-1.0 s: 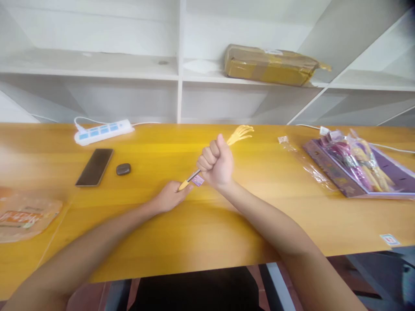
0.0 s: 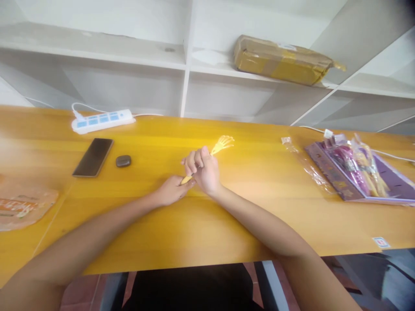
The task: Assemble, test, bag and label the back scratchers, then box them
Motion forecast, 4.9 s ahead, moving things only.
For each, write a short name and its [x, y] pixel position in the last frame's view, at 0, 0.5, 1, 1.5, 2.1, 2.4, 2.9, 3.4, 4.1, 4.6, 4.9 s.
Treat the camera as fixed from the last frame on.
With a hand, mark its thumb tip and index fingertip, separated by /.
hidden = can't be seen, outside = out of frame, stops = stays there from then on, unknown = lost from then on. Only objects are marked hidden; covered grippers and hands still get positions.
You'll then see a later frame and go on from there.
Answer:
yellow telescopic back scratcher: [200, 168] [199, 164] [199, 164] [197, 167] [196, 170] [195, 171] [199, 168] [200, 173] [198, 119] [213, 104] [224, 98]
left hand: [198, 181]/[182, 193] [198, 180]/[180, 192] [197, 181]/[180, 194] [199, 181]/[181, 194] [200, 181]/[182, 195] [199, 183]/[182, 195] [190, 173]/[186, 185] [193, 180]/[185, 186] [175, 124]/[169, 130] [68, 94]/[72, 105] [81, 101]/[75, 104]
right hand: [208, 145]/[201, 167] [217, 131]/[202, 138] [215, 134]/[201, 151] [209, 142]/[196, 159] [207, 145]/[196, 163] [204, 151]/[193, 168] [208, 171]/[214, 155] [209, 171]/[204, 162] [218, 116]/[218, 119] unknown

